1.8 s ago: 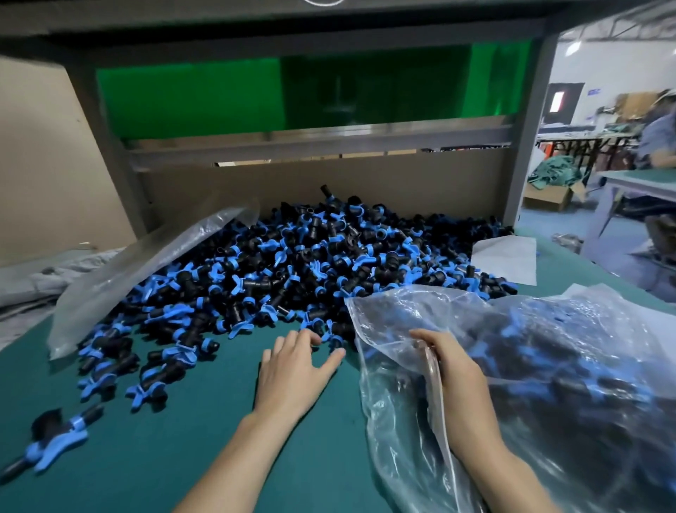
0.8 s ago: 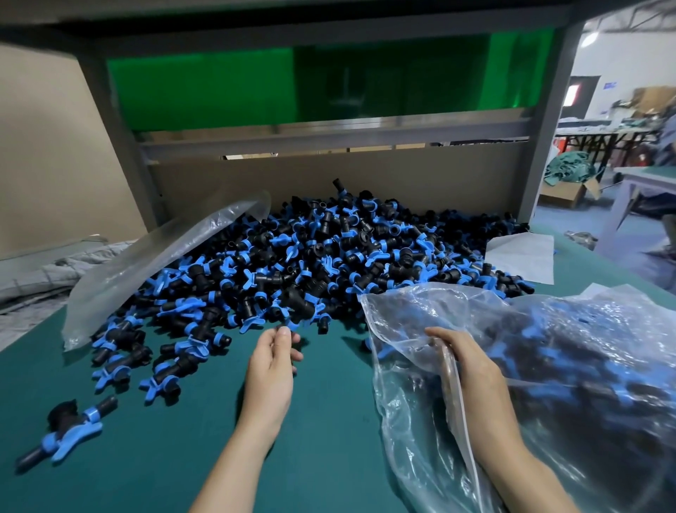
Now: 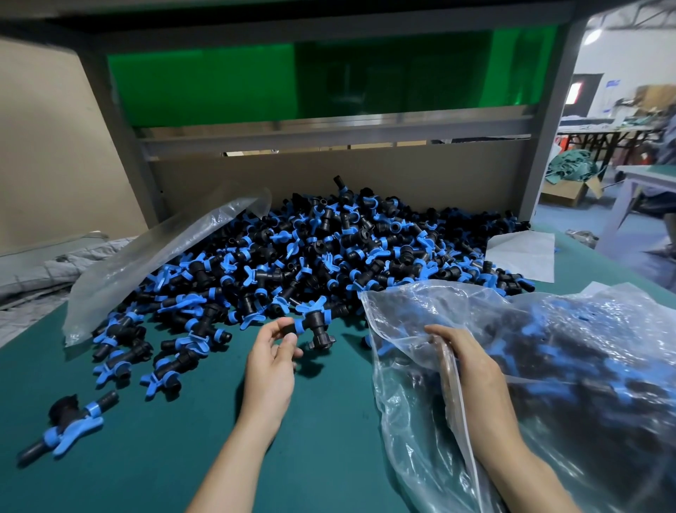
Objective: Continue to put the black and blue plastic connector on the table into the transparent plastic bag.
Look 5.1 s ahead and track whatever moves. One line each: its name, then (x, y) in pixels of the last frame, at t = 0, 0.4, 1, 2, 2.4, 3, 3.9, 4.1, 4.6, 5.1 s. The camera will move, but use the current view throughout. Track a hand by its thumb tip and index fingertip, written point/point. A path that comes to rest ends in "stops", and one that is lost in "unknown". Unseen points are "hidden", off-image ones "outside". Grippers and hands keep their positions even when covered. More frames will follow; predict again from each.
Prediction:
transparent plastic bag: (528, 391) (531, 391) (531, 393) (579, 402) (633, 420) (595, 419) (527, 396) stops
black and blue plastic connector: (314, 322) (309, 320) (316, 319) (393, 354) hidden hidden hidden hidden hidden hidden
black and blue plastic connector: (169, 373) (169, 373) (169, 373) (169, 373) (169, 373) (169, 373) (216, 348) (227, 342) (291, 355) (317, 342)
left hand: (289, 335)/(294, 323) (286, 331)/(291, 322) (288, 329)/(296, 325) (362, 346)/(378, 368) unknown
right hand: (442, 360)/(425, 331) (443, 363)/(425, 330) (440, 354)/(425, 331) (437, 334)/(431, 299) (435, 330)/(406, 273) (431, 331)/(403, 327) (425, 346)/(413, 340) stops

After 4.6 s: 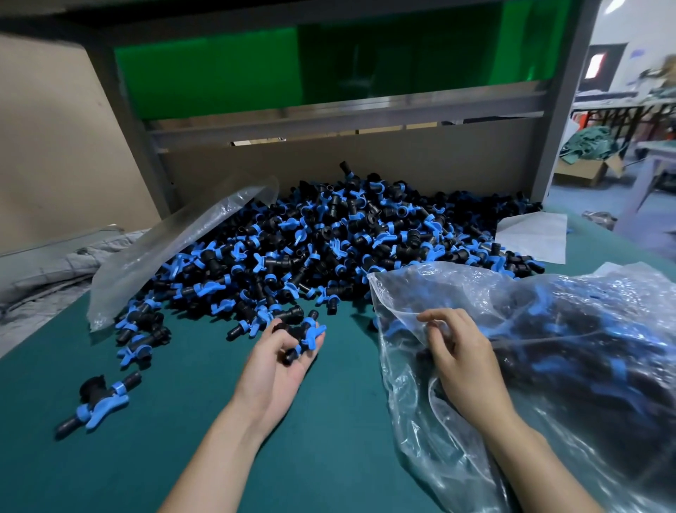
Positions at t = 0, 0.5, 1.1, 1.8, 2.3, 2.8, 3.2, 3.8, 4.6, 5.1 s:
transparent plastic bag: (533, 376) (533, 377) (534, 379) (538, 378) (540, 380) (541, 382) (540, 381) (537, 380) (573, 394) (631, 395)
black and blue plastic connector: (301, 336) (325, 324) (316, 329) (334, 348) (325, 316) (319, 331) (274, 319) (288, 313) (392, 337) hidden
left hand: (300, 342)/(304, 321) (328, 337)/(301, 308) (285, 320)/(297, 326) (306, 323)/(314, 324) (294, 326)/(300, 320) (288, 333)/(293, 321) (277, 334)/(287, 319) (273, 321)/(285, 325) (358, 342)/(359, 326) (463, 293)/(492, 279)
right hand: (431, 328)/(418, 324) (433, 328)/(419, 325) (433, 328)/(418, 325) (433, 328)/(418, 325) (432, 328)/(419, 326) (432, 327)/(418, 324) (432, 328)/(419, 325) (432, 328)/(419, 326) (433, 293)/(418, 286) (455, 242)/(433, 229)

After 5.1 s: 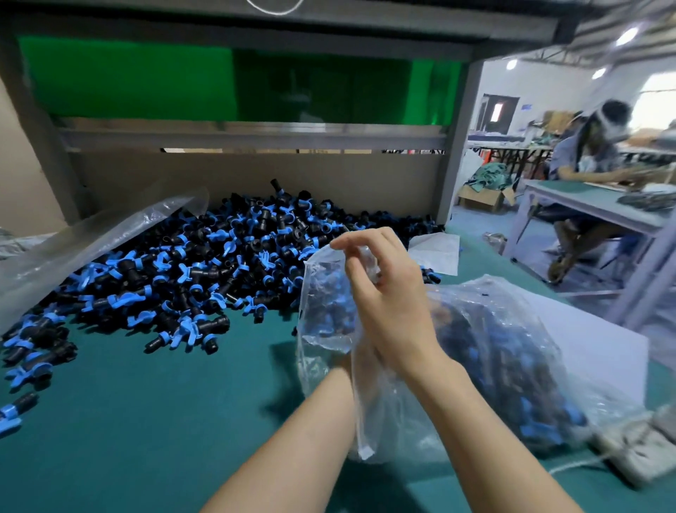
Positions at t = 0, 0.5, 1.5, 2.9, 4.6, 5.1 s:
transparent plastic bag: (459, 365) (448, 372) (417, 368) (420, 369) (433, 368) (453, 367)
black and blue plastic connector: (208, 331) (208, 331) (235, 321) (252, 331) (298, 332) hidden
left hand: (366, 298)/(388, 286) (330, 314)/(340, 310) (209, 330)/(202, 347) (224, 329)/(235, 339) (272, 341)/(277, 334) unknown
right hand: (352, 256)/(334, 245) (351, 281)/(336, 273) (349, 329)/(338, 323) (349, 329)/(338, 324) (345, 311)/(333, 302) (338, 271)/(320, 261)

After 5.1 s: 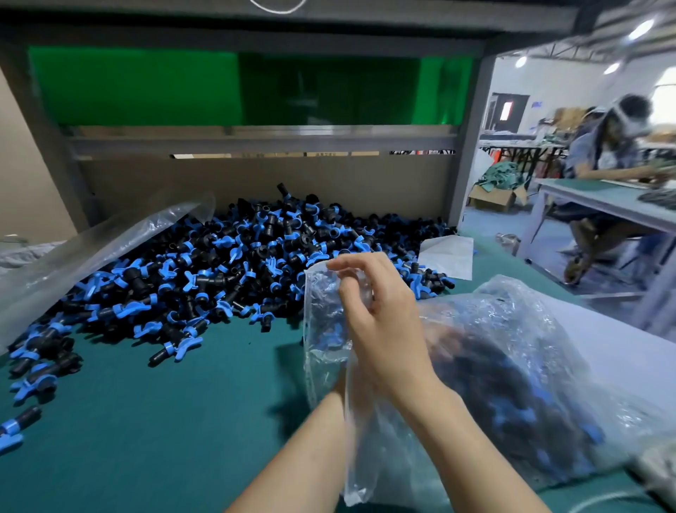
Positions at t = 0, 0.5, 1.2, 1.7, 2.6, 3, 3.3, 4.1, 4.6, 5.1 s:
transparent plastic bag: (475, 386) (469, 387) (446, 386) (444, 382) stops
black and blue plastic connector: (176, 347) (176, 347) (179, 344) (194, 331) (270, 337) (270, 340) (270, 340) (241, 339) (238, 360) (246, 333)
right hand: (347, 281)/(328, 270) (361, 293)/(344, 283) (360, 335)/(349, 331) (354, 342)/(344, 336) (360, 342)/(349, 337) stops

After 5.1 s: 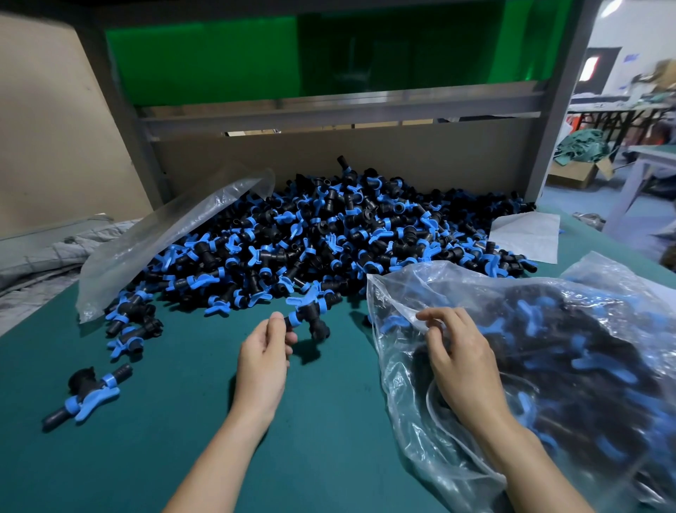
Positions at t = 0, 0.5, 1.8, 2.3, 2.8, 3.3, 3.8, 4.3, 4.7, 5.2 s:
transparent plastic bag: (530, 379) (530, 377) (624, 402) (633, 396) (558, 373) (528, 352) (528, 358) stops
black and blue plastic connector: (312, 310) (313, 314) (416, 350) hidden hidden hidden hidden hidden hidden hidden
black and blue plastic connector: (325, 294) (325, 294) (325, 294) (325, 294) (325, 294) (325, 294) (315, 297) (326, 315) (323, 310) (326, 306)
left hand: (277, 315)/(292, 337) (285, 328)/(292, 313) (394, 344)/(396, 346) unknown
right hand: (432, 327)/(420, 321) (432, 326)/(419, 320) (436, 262)/(417, 251) (432, 248)/(411, 238) (430, 294)/(413, 285) (427, 318)/(415, 315) stops

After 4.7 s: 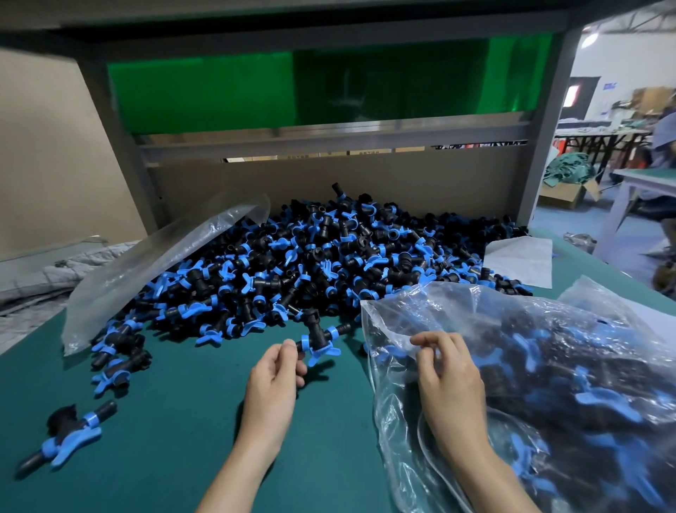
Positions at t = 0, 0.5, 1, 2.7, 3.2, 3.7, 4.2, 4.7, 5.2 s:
transparent plastic bag: (526, 395) (529, 395) (527, 396) (524, 401) (574, 417) (615, 423) (557, 408) (519, 387) (521, 387)
black and blue plastic connector: (318, 342) (321, 337) (320, 339) (266, 320) (385, 342) hidden hidden hidden hidden
left hand: (288, 342)/(303, 365) (297, 350)/(305, 344) (298, 351)/(302, 342) (270, 342)/(285, 340) (354, 351)/(363, 341) unknown
right hand: (426, 351)/(414, 347) (427, 350)/(412, 347) (426, 349)/(412, 346) (427, 350)/(413, 347) (434, 308)/(420, 300) (423, 275)/(403, 269) (424, 320)/(413, 312) (423, 347)/(410, 341) (422, 348)/(411, 342)

